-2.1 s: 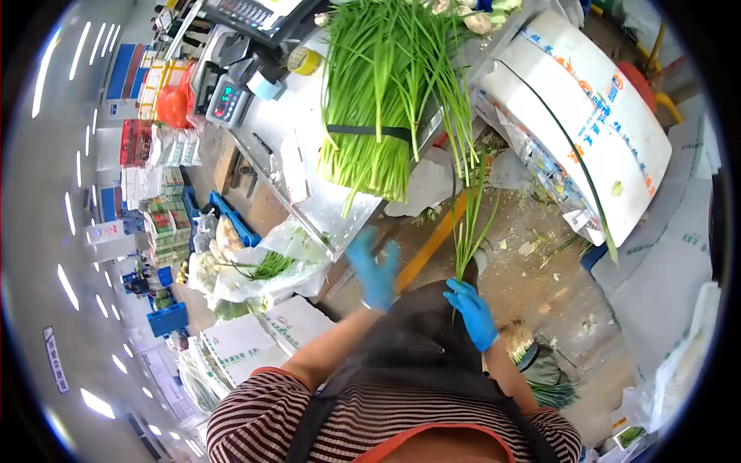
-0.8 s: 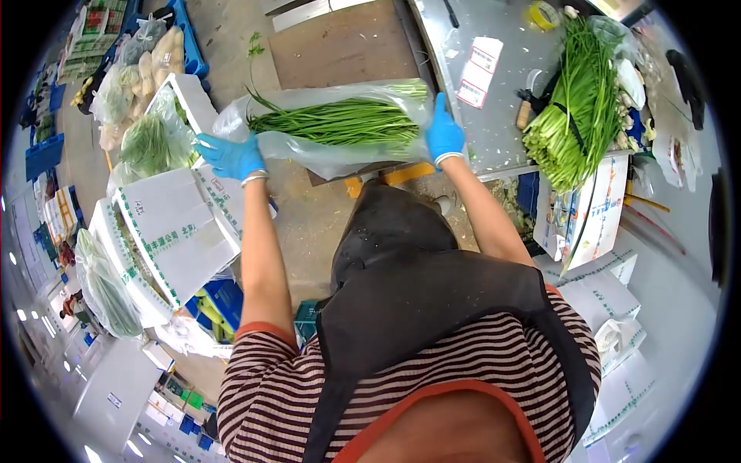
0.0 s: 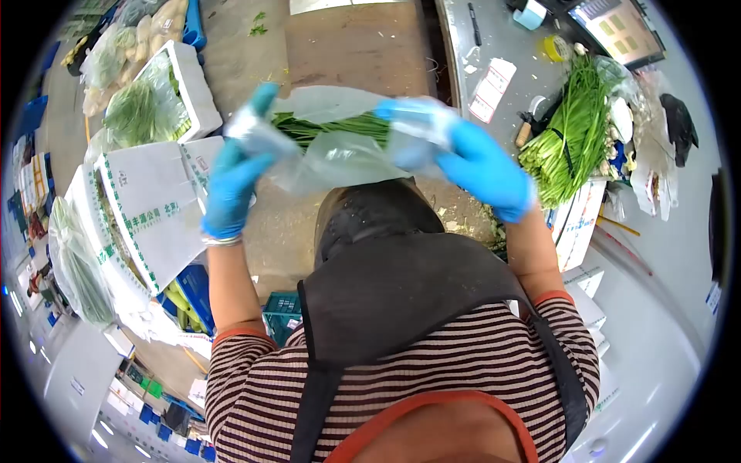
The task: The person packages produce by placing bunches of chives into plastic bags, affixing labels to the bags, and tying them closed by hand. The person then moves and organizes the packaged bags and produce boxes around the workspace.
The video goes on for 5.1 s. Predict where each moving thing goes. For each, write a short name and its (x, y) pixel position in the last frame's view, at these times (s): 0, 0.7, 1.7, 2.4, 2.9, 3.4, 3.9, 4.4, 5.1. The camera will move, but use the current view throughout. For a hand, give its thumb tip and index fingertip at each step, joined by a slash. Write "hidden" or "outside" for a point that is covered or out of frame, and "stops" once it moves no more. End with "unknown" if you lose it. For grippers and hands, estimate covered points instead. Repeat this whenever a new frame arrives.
clear plastic bag of loose chives: (333, 139) (366, 135) (371, 127) (401, 118) (401, 118) (401, 118) (377, 128) (347, 132) (298, 137)
red and white barcode label: (497, 79) (497, 79) (497, 79) (497, 79) (503, 85) (456, 92) (406, 104) (389, 109) (389, 109)
left hand: (268, 151)/(264, 100) (313, 155)/(319, 150) (347, 156)/(342, 149) (429, 73)/(413, 56) (495, 95)/(489, 88) (490, 101)/(482, 93) (346, 146)/(342, 112) (315, 168)/(301, 145) (124, 276)/(113, 270)
right hand: (430, 154)/(404, 120) (385, 117)/(383, 110) (363, 100)/(361, 95) (460, 95)/(456, 83) (509, 93)/(511, 87) (569, 88)/(567, 88) (405, 112)/(401, 104) (353, 117)/(362, 96) (329, 97)/(332, 93)

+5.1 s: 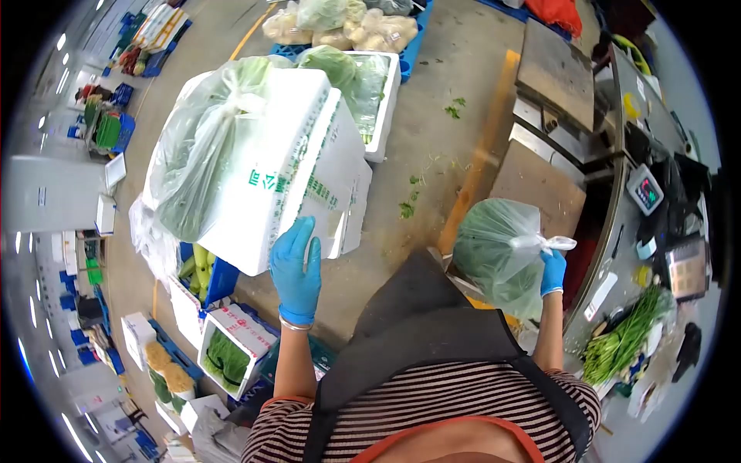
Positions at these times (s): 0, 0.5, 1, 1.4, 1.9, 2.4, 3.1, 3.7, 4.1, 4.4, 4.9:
clear plastic bag of loose chives: (500, 252) (436, 104) (273, 40) (331, 94) stops
left hand: (316, 241)/(311, 221) (328, 101)/(326, 80) (320, 83)/(317, 69) (320, 82)/(317, 70) (332, 90)/(325, 82) (451, 219)/(445, 203) (630, 373)/(635, 370) (607, 390)/(609, 389) (609, 381)/(609, 381) (609, 382)/(609, 380) (593, 420)/(596, 417)
right hand: (543, 246)/(542, 242) (444, 66)/(442, 68) (268, 26)/(269, 30) (344, 93)/(344, 96) (473, 270)/(466, 270) (503, 368)/(496, 367) (554, 414)/(553, 409) (610, 396)/(610, 393) (610, 373)/(611, 370) (611, 377)/(612, 375) (588, 438)/(587, 437)

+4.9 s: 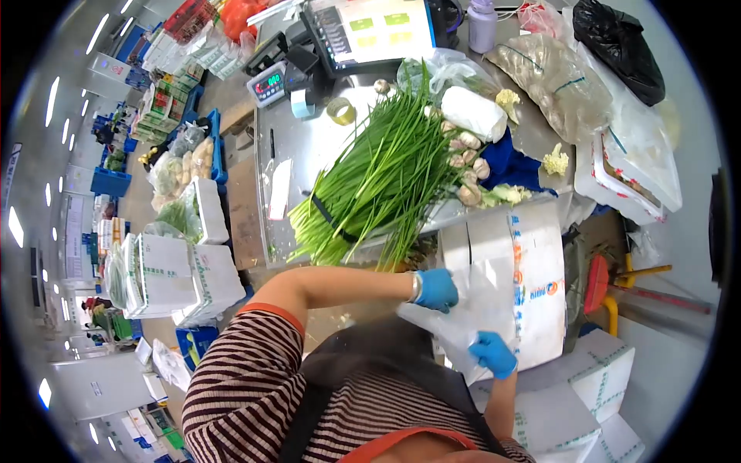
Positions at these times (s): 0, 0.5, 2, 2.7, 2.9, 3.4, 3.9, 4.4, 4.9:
large chive bundle with black band: (373, 179) (373, 179) (373, 179) (373, 179) (373, 179) (373, 179) (359, 200) (364, 204) (356, 193)
clear plastic bag: (469, 313) (359, 350) (199, 278) (224, 202) (240, 201) (230, 196) stops
left hand: (442, 312)/(456, 302) (312, 350)/(315, 338) (189, 303)/(178, 292) (201, 242)/(201, 230) (211, 243)/(207, 224) (257, 207)/(264, 197) (320, 193)/(321, 187) (362, 173)/(358, 165) (361, 187)/(357, 185)
right hand: (472, 347)/(470, 347) (341, 356)/(334, 353) (174, 258)/(173, 252) (226, 240)/(222, 226) (208, 243)/(207, 224) (423, 254)/(433, 259) (356, 237)/(363, 235) (360, 201)/(389, 207) (367, 180)/(369, 187)

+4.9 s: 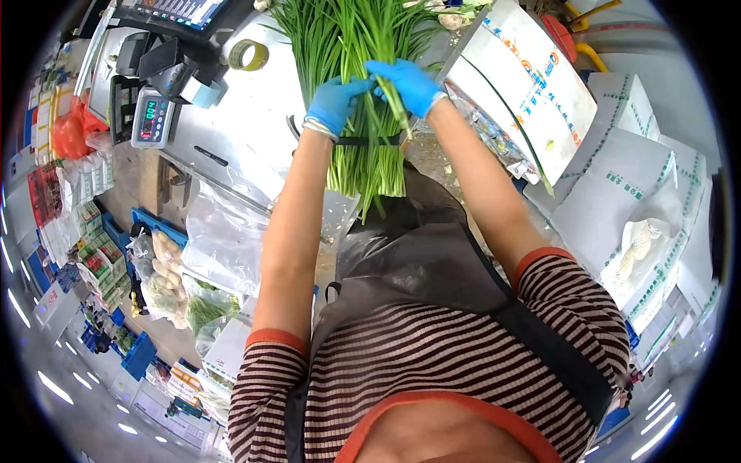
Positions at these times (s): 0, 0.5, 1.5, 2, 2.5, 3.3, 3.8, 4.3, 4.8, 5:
large chive bundle with black band: (353, 98) (349, 104) (356, 109) (356, 109) (356, 109) (356, 109) (356, 109) (352, 88) (390, 260) (344, 298)
handful of chives: (380, 64) (378, 60) (390, 67) (398, 82) (433, 142) (604, 226) (534, 90) stops
left hand: (367, 80)/(359, 83) (347, 97)/(344, 108) (282, 111)/(305, 107) (336, 165)/(339, 165) (367, 236)/(373, 256) (391, 278)/(399, 274) (313, 162)/(323, 153) (327, 107)/(330, 110) (370, 254)/(375, 236) (306, 277)/(318, 254)
right hand: (370, 66)/(372, 75) (360, 81)/(362, 86) (381, 101)/(373, 95) (414, 128)/(399, 107) (418, 192)/(414, 180) (600, 276)/(593, 260) (510, 91)/(534, 96) (366, 125)/(366, 130) (324, 219)/(312, 212) (344, 258)/(337, 245)

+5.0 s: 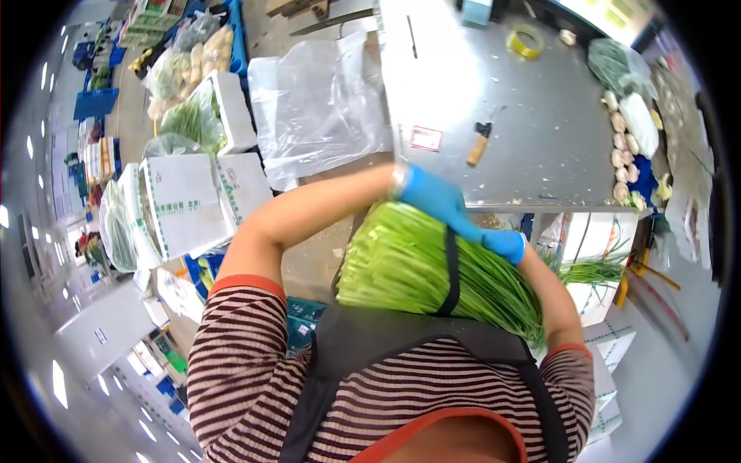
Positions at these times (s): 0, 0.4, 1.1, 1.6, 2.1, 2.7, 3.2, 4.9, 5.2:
large chive bundle with black band: (434, 269) (367, 248) (308, 227) (334, 198) (320, 139) (312, 143) stops
clear plastic bag: (318, 106) (318, 106) (258, 146) (265, 155) (294, 157) stops
left hand: (462, 225)/(464, 216) (280, 182)/(253, 164) (219, 210)/(212, 203) (204, 186)/(216, 181) (212, 177)/(220, 174) (179, 180)/(169, 177) (213, 171)/(198, 155) (392, 211)/(388, 190) (339, 215)/(327, 195)
right hand: (469, 241)/(453, 221) (389, 233)/(388, 226) (281, 231)/(289, 213) (360, 232)/(371, 220) (336, 129)/(341, 127) (321, 209)/(319, 201) (347, 223)/(348, 216) (576, 309)/(578, 308) (623, 281)/(624, 257)

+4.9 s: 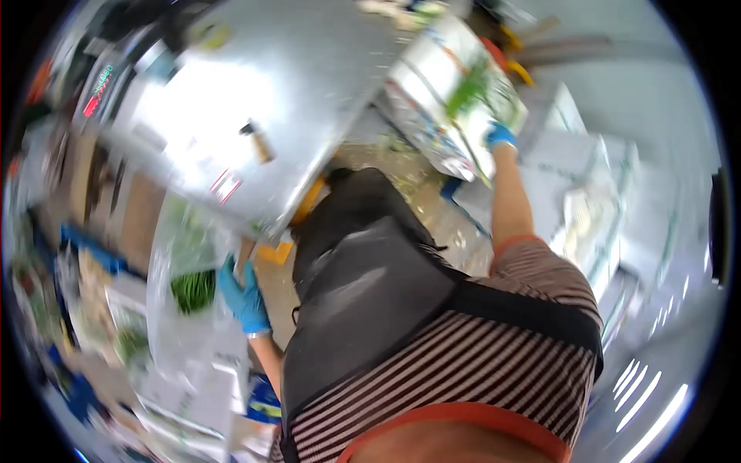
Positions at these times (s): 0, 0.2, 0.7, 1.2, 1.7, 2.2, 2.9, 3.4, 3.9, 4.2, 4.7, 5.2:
large chive bundle with black band: (192, 269) (192, 269) (192, 269) (192, 269) (192, 269) (195, 287) (199, 320) (198, 289) (184, 298) (171, 317) (176, 283) (154, 290)
clear plastic bag: (195, 289) (195, 289) (181, 295) (175, 343) (165, 357) (182, 332) (196, 347) (191, 315) (178, 316) (164, 337) (172, 293) (155, 299)
handful of chives: (472, 89) (456, 88) (146, 301) (184, 233) hidden hidden hidden hidden hidden hidden hidden hidden
left hand: (246, 265)/(230, 257) (228, 306)/(208, 304) (170, 379)/(169, 372) (174, 390)/(171, 383) (182, 422)/(180, 438) (191, 388)/(190, 380) (165, 331)/(158, 327) (205, 333)/(208, 323) (198, 345)/(194, 338) (172, 327)/(153, 316) (212, 321)/(206, 323) (182, 286)/(172, 279)
right hand: (489, 132)/(490, 128) (464, 79)/(440, 63) (173, 337)/(168, 329) (184, 262)/(175, 245) (180, 336)/(146, 325) (173, 238)/(175, 229) (169, 338)/(163, 329) (181, 265)/(181, 256) (174, 249)/(178, 254) (151, 312)/(147, 305) (180, 260)/(181, 260) (222, 186)/(220, 141)

